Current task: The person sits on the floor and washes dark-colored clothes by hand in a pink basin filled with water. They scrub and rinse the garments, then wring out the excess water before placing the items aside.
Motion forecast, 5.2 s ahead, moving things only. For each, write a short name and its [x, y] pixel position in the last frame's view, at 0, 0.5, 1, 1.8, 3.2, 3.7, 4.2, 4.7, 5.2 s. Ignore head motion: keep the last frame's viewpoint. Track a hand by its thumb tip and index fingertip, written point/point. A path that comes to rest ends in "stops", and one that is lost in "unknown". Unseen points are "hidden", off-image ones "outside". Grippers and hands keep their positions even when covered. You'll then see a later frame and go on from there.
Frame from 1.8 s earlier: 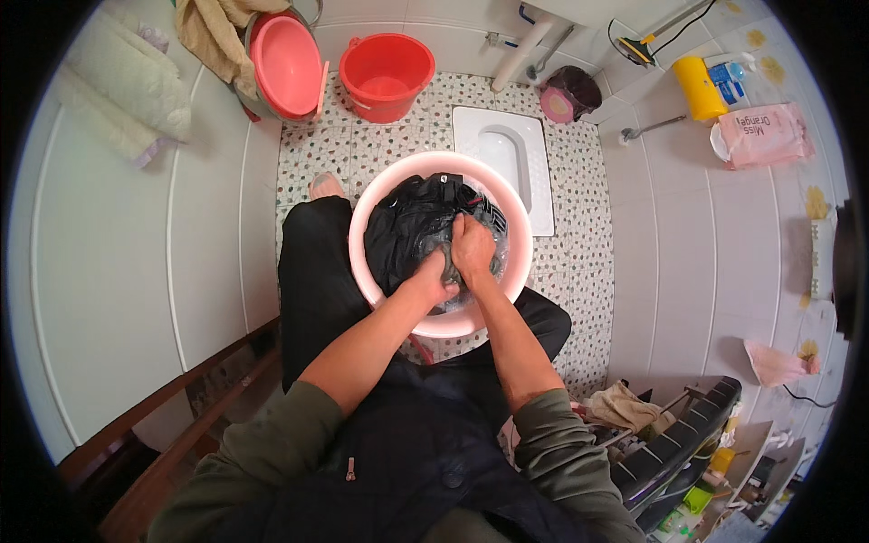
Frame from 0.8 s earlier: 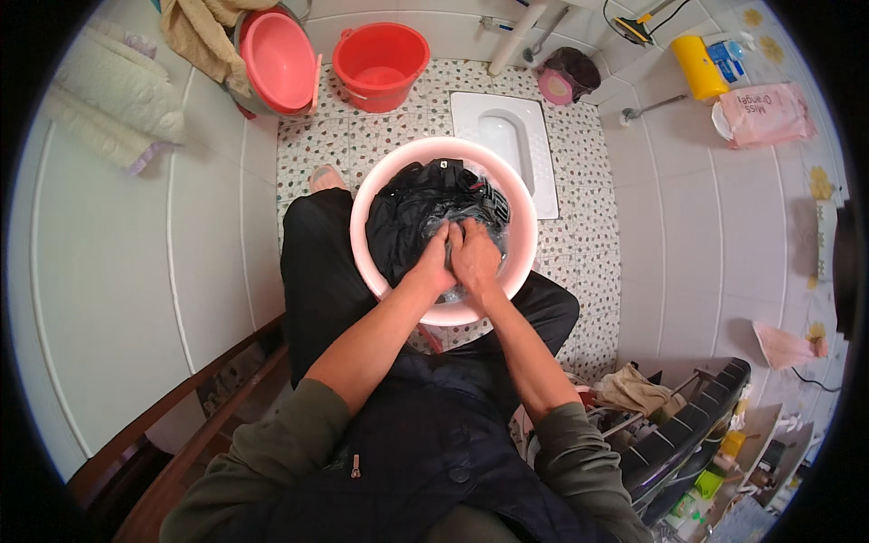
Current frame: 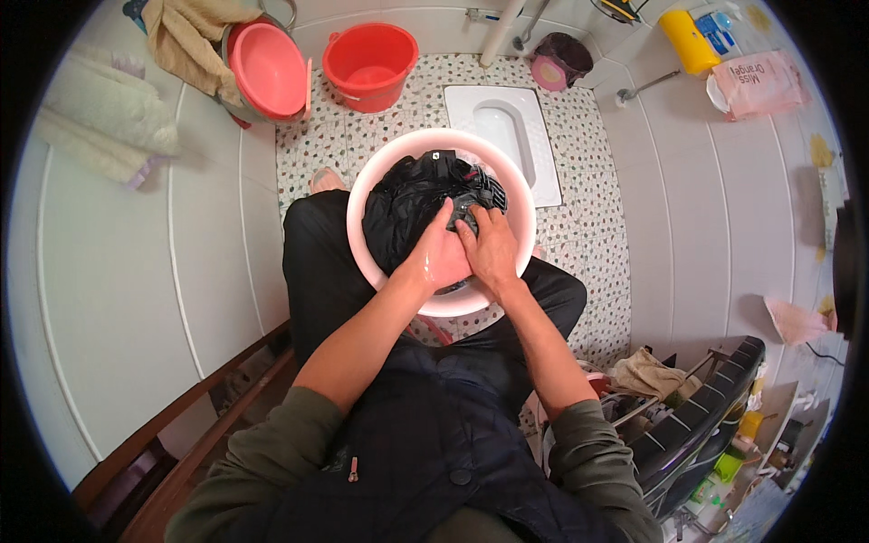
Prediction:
dark gray garment: [464, 214] [456, 229] [458, 225] [450, 235] [458, 232] [466, 228] [457, 224] [446, 235] [466, 215]
left hand: [451, 202]/[490, 212] [447, 226]/[464, 220] [450, 224]/[469, 222] [448, 230]/[460, 228] [450, 235]/[464, 232] [446, 229]/[462, 227] [455, 252]/[456, 239] [449, 225]/[463, 223] [450, 192]/[474, 205]
right hand: [462, 225]/[472, 211] [443, 218]/[457, 224] [433, 237]/[446, 241] [452, 199]/[465, 206] [427, 252]/[436, 258] [431, 244]/[438, 248] [418, 237]/[425, 242] [446, 215]/[456, 218] [468, 236]/[485, 208]

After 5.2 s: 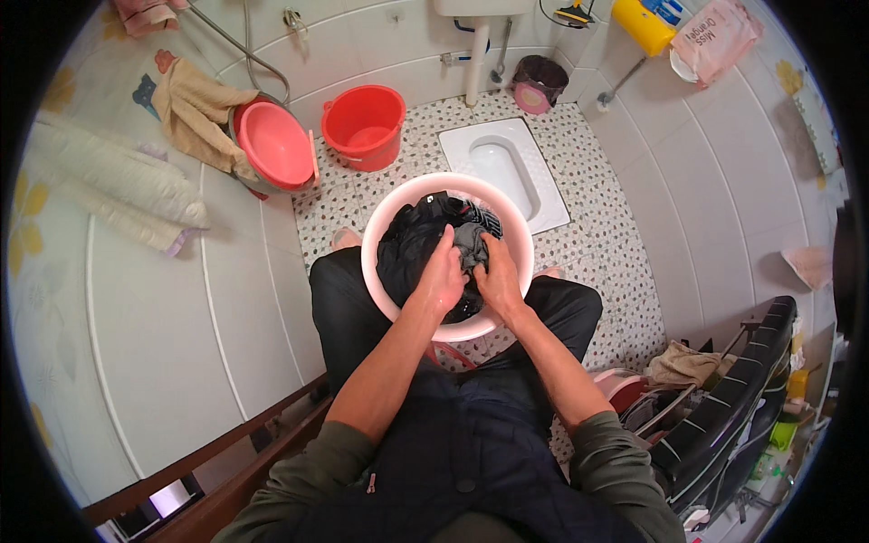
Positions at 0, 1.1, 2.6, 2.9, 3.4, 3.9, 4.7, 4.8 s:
dark gray garment: [470, 246] [467, 253] [461, 275] [461, 266] [461, 266] [463, 266] [469, 253] [470, 256]
left hand: [451, 228]/[476, 235] [449, 250]/[470, 251] [451, 256]/[467, 249] [446, 252]/[467, 251] [449, 253]/[468, 249] [452, 254]/[470, 249] [448, 254]/[466, 250] [446, 258]/[463, 255]
right hand: [476, 265]/[486, 236] [445, 271]/[457, 264] [458, 243]/[469, 239] [453, 253]/[466, 254] [460, 239]/[474, 241] [465, 231]/[476, 234] [444, 265]/[455, 264] [431, 283]/[442, 274]

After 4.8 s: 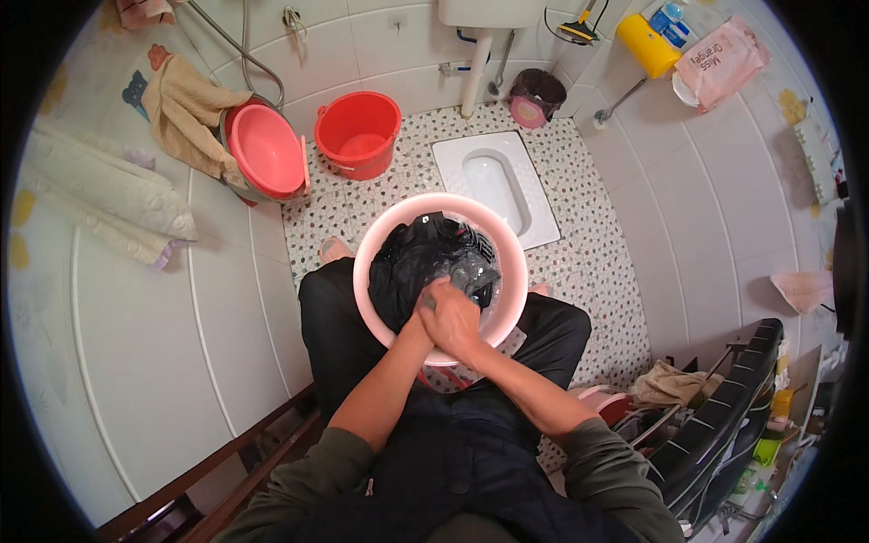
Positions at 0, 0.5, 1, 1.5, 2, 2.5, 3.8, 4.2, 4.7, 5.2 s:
dark gray garment: [464, 276] [465, 273] [455, 291] [464, 284] [470, 292] [460, 280] [458, 283] [455, 282] [466, 280] [456, 284]
left hand: [439, 275]/[457, 273] [442, 271]/[461, 271] [445, 270]/[464, 267] [462, 269]/[467, 260] [464, 287]/[460, 266] [436, 255]/[470, 262] [440, 267]/[467, 269] [453, 277]/[470, 271] [447, 266]/[472, 271] [443, 268]/[467, 263]
right hand: [425, 303]/[436, 294] [428, 304]/[436, 291] [448, 272]/[456, 268] [472, 271]/[473, 277] [476, 261]/[476, 257] [452, 297]/[468, 292] [457, 249]/[463, 258] [458, 254]/[464, 264] [436, 299]/[443, 303] [463, 258]/[471, 265]

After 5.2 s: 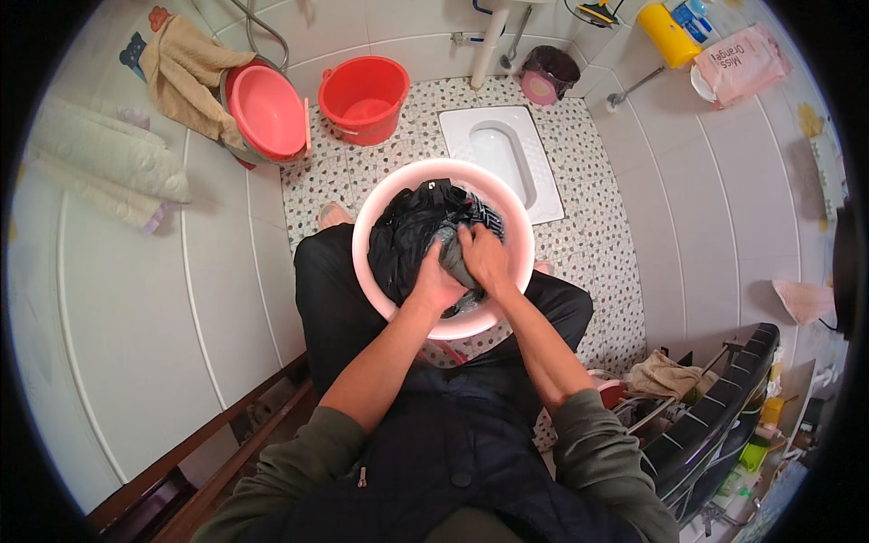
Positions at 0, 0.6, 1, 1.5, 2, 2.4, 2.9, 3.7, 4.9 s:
left hand: [442, 238]/[467, 235] [448, 243]/[469, 240] [439, 242]/[460, 245] [442, 234]/[468, 237] [445, 240]/[466, 238] [444, 245]/[463, 243] [446, 237]/[462, 231] [449, 230]/[464, 238] [445, 258]/[442, 247]
right hand: [463, 229]/[472, 236] [466, 221]/[470, 232] [426, 271]/[435, 275] [451, 245]/[461, 246] [465, 212]/[470, 225] [441, 255]/[447, 261] [477, 232]/[482, 242] [465, 236]/[473, 232] [428, 257]/[437, 262]

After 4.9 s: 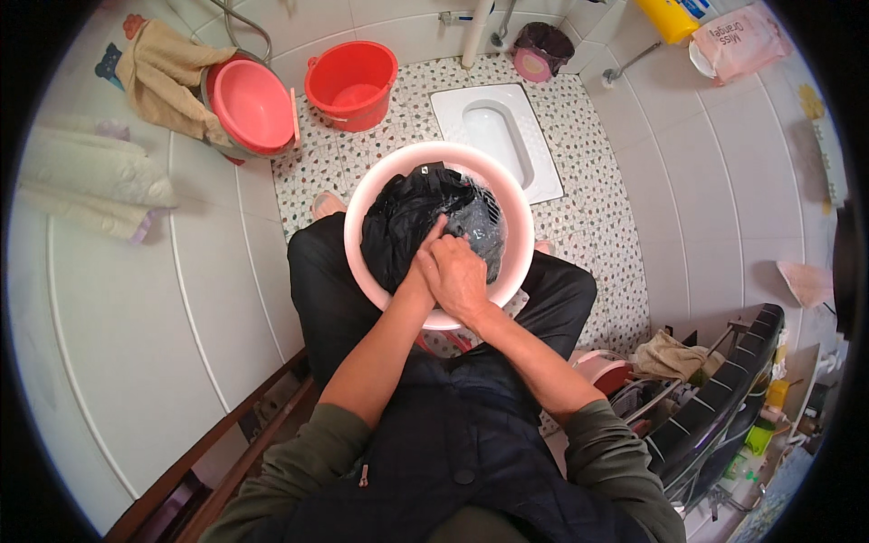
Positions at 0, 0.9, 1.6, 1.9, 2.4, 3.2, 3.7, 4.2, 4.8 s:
dark gray garment: [470, 231] [458, 250] [461, 250] [458, 246] [458, 245] [460, 246] [457, 246] [464, 245] [452, 238]
left hand: [447, 243]/[445, 231] [454, 225]/[470, 225] [453, 229]/[470, 225] [440, 212]/[469, 217] [455, 227]/[469, 223] [446, 224]/[467, 224] [447, 228]/[465, 226] [446, 218]/[473, 221] [449, 222]/[471, 221]
right hand: [430, 243]/[440, 248] [457, 203]/[461, 215] [466, 194]/[470, 209] [466, 209]/[470, 219] [473, 196]/[476, 209] [469, 197]/[474, 205] [465, 197]/[471, 206] [492, 197]/[493, 196] [463, 207]/[469, 213]

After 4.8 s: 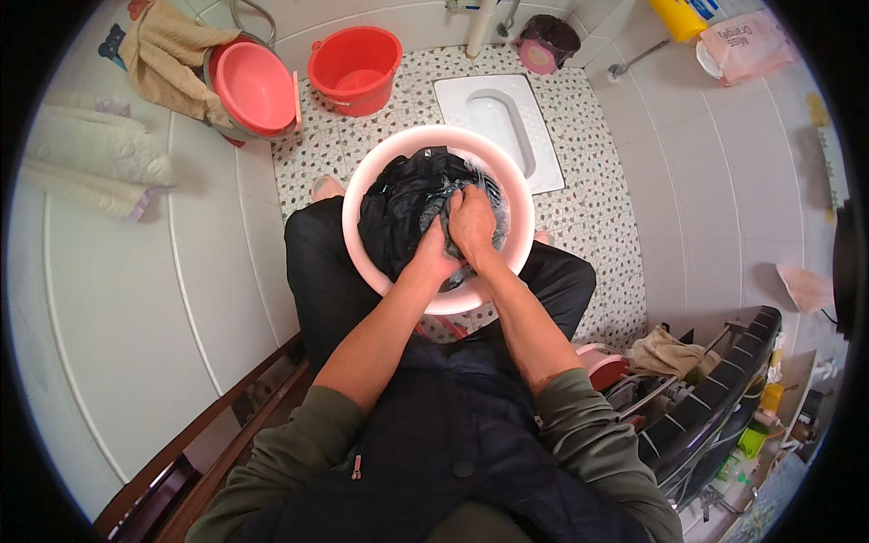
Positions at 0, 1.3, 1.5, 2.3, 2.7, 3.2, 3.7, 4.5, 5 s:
left hand: [444, 208]/[466, 207] [447, 216]/[461, 215] [448, 213]/[456, 215] [439, 221]/[451, 221] [442, 213]/[460, 216] [432, 205]/[457, 204] [440, 210]/[458, 206] [442, 213]/[459, 207] [473, 233]/[468, 223]
right hand: [457, 193]/[464, 199] [445, 209]/[453, 216] [454, 189]/[460, 193] [461, 187]/[463, 194] [438, 218]/[442, 223] [460, 199]/[463, 201] [457, 197]/[462, 204] [457, 202]/[466, 205] [454, 214]/[460, 209]

